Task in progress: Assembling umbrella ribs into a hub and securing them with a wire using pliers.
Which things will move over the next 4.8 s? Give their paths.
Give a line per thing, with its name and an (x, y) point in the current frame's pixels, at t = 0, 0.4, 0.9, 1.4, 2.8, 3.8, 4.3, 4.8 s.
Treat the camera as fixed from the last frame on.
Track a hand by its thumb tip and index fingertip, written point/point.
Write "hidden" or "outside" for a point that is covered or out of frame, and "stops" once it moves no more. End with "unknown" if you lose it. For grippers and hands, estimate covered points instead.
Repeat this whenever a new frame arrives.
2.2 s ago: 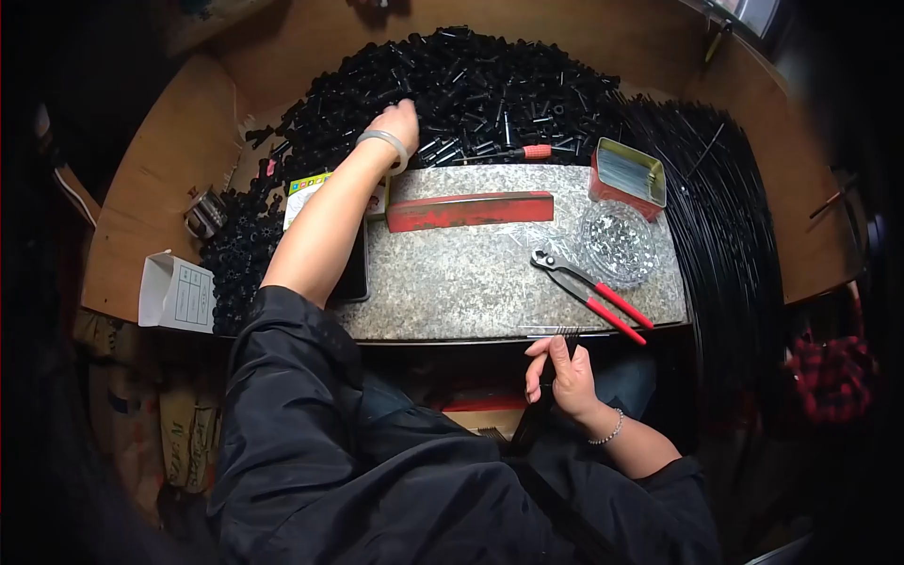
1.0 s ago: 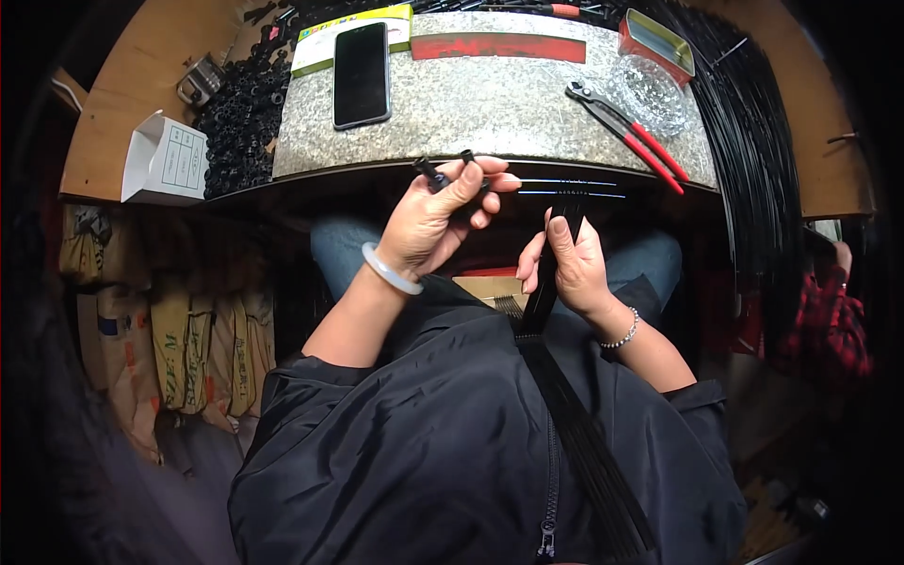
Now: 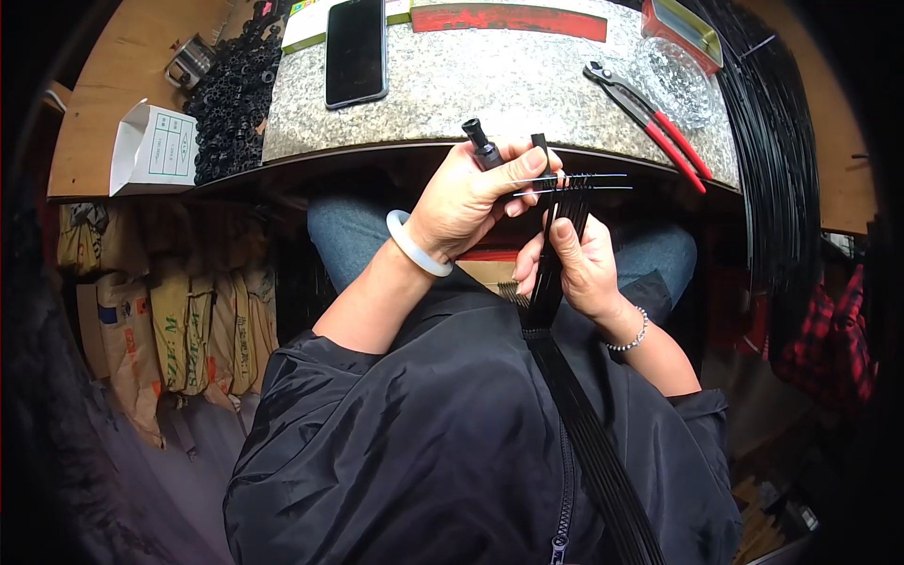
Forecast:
black plastic runner hub: (482, 143) (475, 145) (475, 153) (453, 171) (483, 165) (547, 111) (549, 123) (554, 117)
left hand: (540, 152)/(553, 162) (544, 155)/(557, 161) (540, 165)/(551, 163) (511, 169)/(537, 156) (544, 187)/(546, 182) (552, 88)/(585, 117) (560, 121)/(562, 114) (557, 129)/(573, 136)
right hand: (564, 215)/(530, 211) (558, 218)/(529, 216) (559, 212)/(525, 213) (549, 219)/(522, 205) (582, 198)/(520, 233) (576, 193)/(531, 257) stops

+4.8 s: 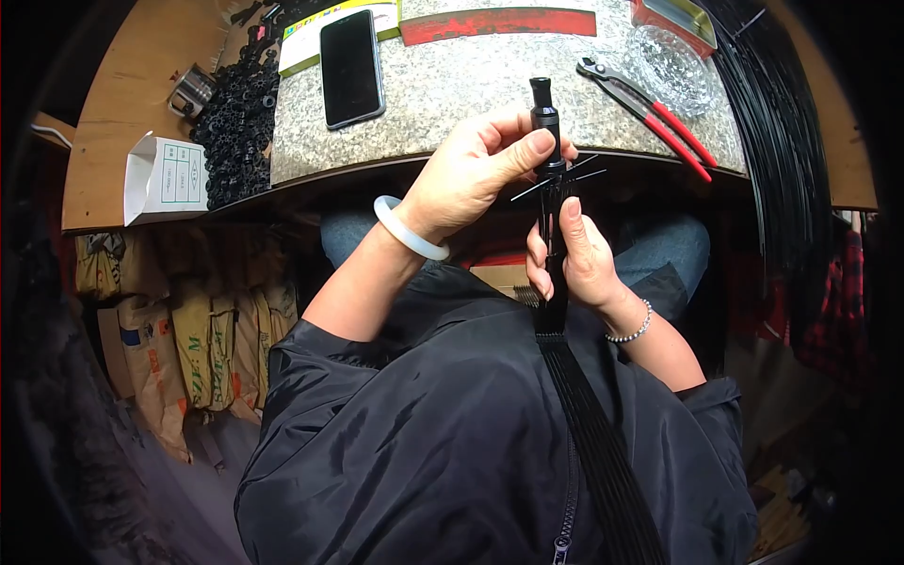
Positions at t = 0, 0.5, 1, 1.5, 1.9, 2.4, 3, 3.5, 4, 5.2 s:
bundle of black umbrella ribs: (551, 311) (549, 314) (556, 305) (555, 317) (557, 302) (564, 256) (547, 197) (519, 202) (523, 202) (521, 209)
black plastic runner hub: (545, 124) (538, 125) (551, 138) (569, 151) (580, 148) (583, 136) (575, 64) (551, 88) (538, 87) (535, 85)
left hand: (548, 136)/(568, 141) (552, 152)/(562, 152) (544, 170)/(569, 146) (561, 210)/(580, 173) (563, 206)/(585, 166) (538, 176)/(588, 168) (563, 245)/(552, 104) (558, 147)/(546, 107) (546, 144)/(534, 106) (553, 144)/(530, 98)
right hand: (576, 194)/(538, 260) (578, 197)/(537, 261) (583, 201)/(542, 259) (594, 210)/(552, 271) (597, 201)/(554, 267) (595, 202)/(539, 238) (576, 159)/(529, 189) (569, 175)/(555, 166) (555, 182)/(545, 162) (534, 157)/(535, 157)

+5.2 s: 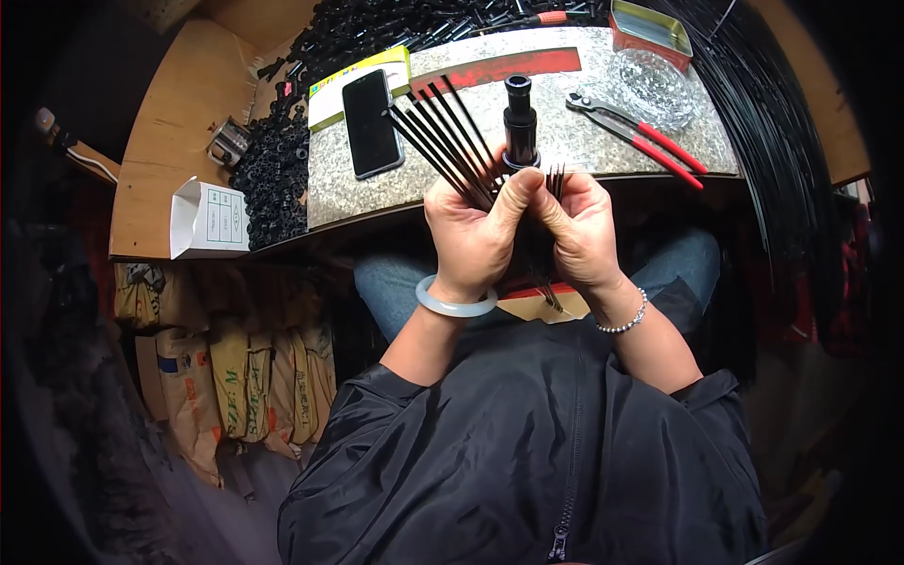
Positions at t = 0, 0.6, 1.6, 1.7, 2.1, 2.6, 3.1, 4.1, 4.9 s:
bundle of black umbrella ribs: (520, 234) (523, 230) (514, 224) (518, 225) (515, 227) (510, 223) (457, 183) (462, 197) (449, 173)
black plastic runner hub: (520, 127) (515, 124) (495, 131) (498, 133) (494, 134) (490, 134) (436, 123) (446, 143) (438, 107)
red-handled pliers: (634, 133) (634, 133) (634, 133) (634, 133) (634, 133) (634, 133) (634, 133) (634, 133) (604, 180)
left hand: (538, 176)/(518, 139) (529, 170)/(517, 140) (512, 174)/(507, 140) (511, 177)/(514, 144) (508, 183)/(513, 142) (485, 174)/(523, 143) (531, 159)/(537, 151) (507, 163)/(518, 139) (483, 139)/(491, 117)
right hand: (527, 189)/(528, 189) (539, 188)/(534, 182) (523, 197)/(528, 190) (531, 189)/(538, 184) (532, 192)/(528, 185) (516, 182)/(520, 178) (494, 267)/(508, 215) (552, 190)/(556, 201) (644, 224)/(636, 184)

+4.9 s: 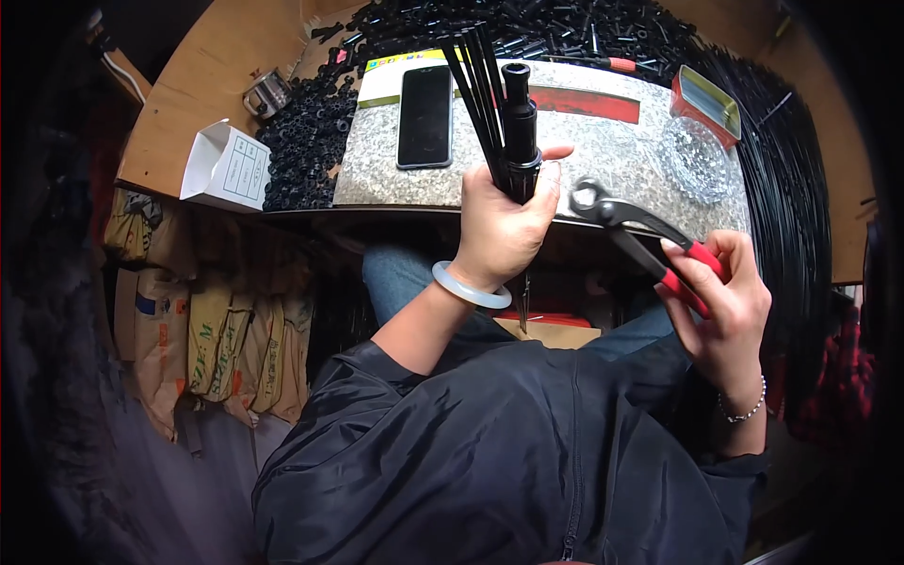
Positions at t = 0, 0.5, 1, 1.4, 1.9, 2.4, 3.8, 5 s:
bundle of black umbrella ribs: (511, 191) (516, 200) (521, 216) (533, 216) (541, 218) (523, 205) (508, 192) (527, 210)
black plastic runner hub: (520, 124) (529, 136) (537, 153) (554, 156) (569, 165) (542, 141) (519, 124) (549, 142)
red-handled pliers: (650, 240) (629, 250) (614, 294) (621, 295) (640, 270) (668, 235) (658, 223) (658, 245)
left hand: (555, 170)/(566, 151) (573, 192)/(572, 165) (576, 202)/(589, 180) (586, 211)/(600, 187) (577, 225)/(610, 196) (575, 191)/(595, 173) (556, 167)/(568, 146) (585, 198)/(599, 188)
right hand: (672, 288)/(678, 253) (655, 302)/(680, 298) (627, 388)/(624, 361) (626, 399)/(609, 334) (649, 310)/(643, 297) (670, 286)/(683, 273) (680, 274)/(686, 239) (696, 283)/(715, 275)

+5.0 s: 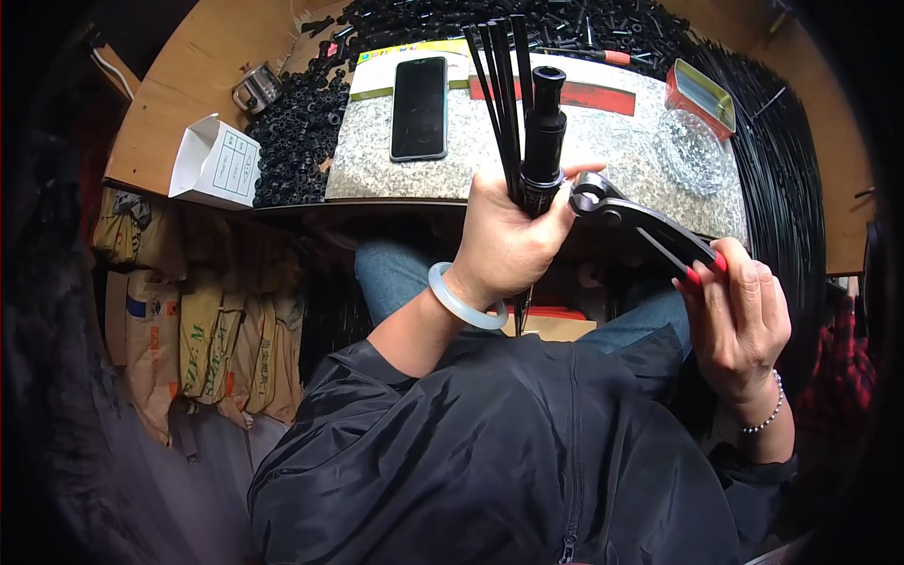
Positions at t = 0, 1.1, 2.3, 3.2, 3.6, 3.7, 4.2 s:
bundle of black umbrella ribs: (523, 201) (526, 212) (538, 211) (542, 205) (556, 217) (566, 225) (572, 230)
black plastic runner hub: (544, 131) (546, 153) (552, 156) (564, 149) (580, 167) (592, 172) (597, 170)
red-handled pliers: (657, 233) (633, 296) (629, 265) (711, 132) (754, 138) (761, 171) (727, 338)
left hand: (582, 186)/(595, 176) (586, 206)/(606, 185) (581, 201)/(599, 180) (598, 189)/(622, 173) (616, 204)/(636, 184) (625, 208)/(644, 188) (632, 219)/(644, 196)
right hand: (695, 270)/(714, 262) (645, 384)/(630, 342) (617, 295)/(630, 308) (706, 149)/(722, 164) (711, 140)/(703, 154) (720, 147)/(694, 162) (646, 231)/(666, 222)

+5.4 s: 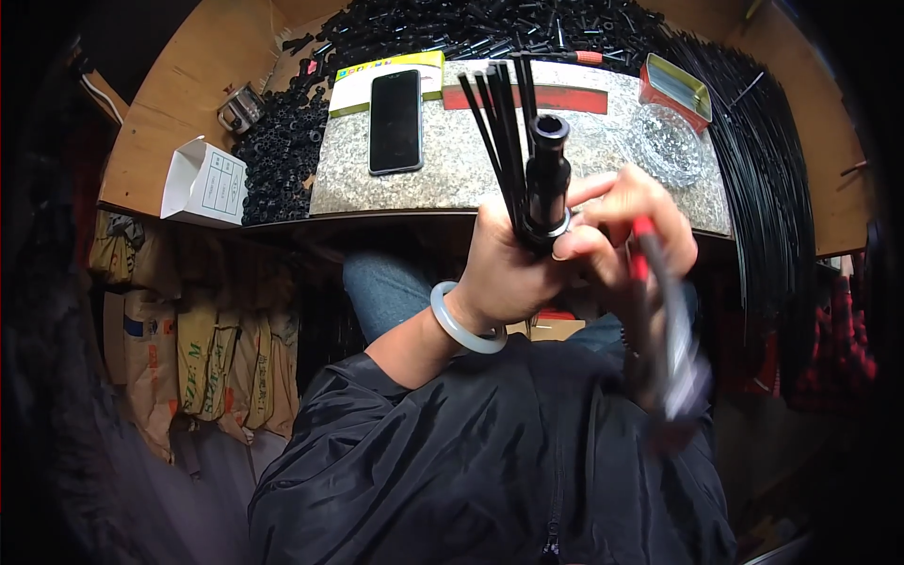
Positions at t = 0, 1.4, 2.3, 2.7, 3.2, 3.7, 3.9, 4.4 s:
bundle of black umbrella ribs: (527, 237) (491, 200) (404, 219) (586, 302) (624, 256) (609, 246) (593, 246) (619, 255)
black plastic runner hub: (548, 175) (500, 128) (319, 146) (454, 270) hidden hidden hidden hidden
red-handled pliers: (653, 290) (615, 258) (614, 183) (621, 188) stops
left hand: (603, 234)/(606, 183) (546, 177)/(564, 151) (385, 127)/(419, 104) (478, 255)/(544, 274) (326, 134)/(324, 122) (331, 78)/(338, 65) (529, 40)/(548, 10) (627, 134)/(657, 99)
right hand: (563, 230)/(589, 206) (625, 290)/(614, 296) (621, 229)/(626, 202) (758, 369)/(724, 271) (593, 273)/(602, 258) (600, 260)/(581, 260) (589, 260)/(575, 264) (645, 244)/(602, 234)

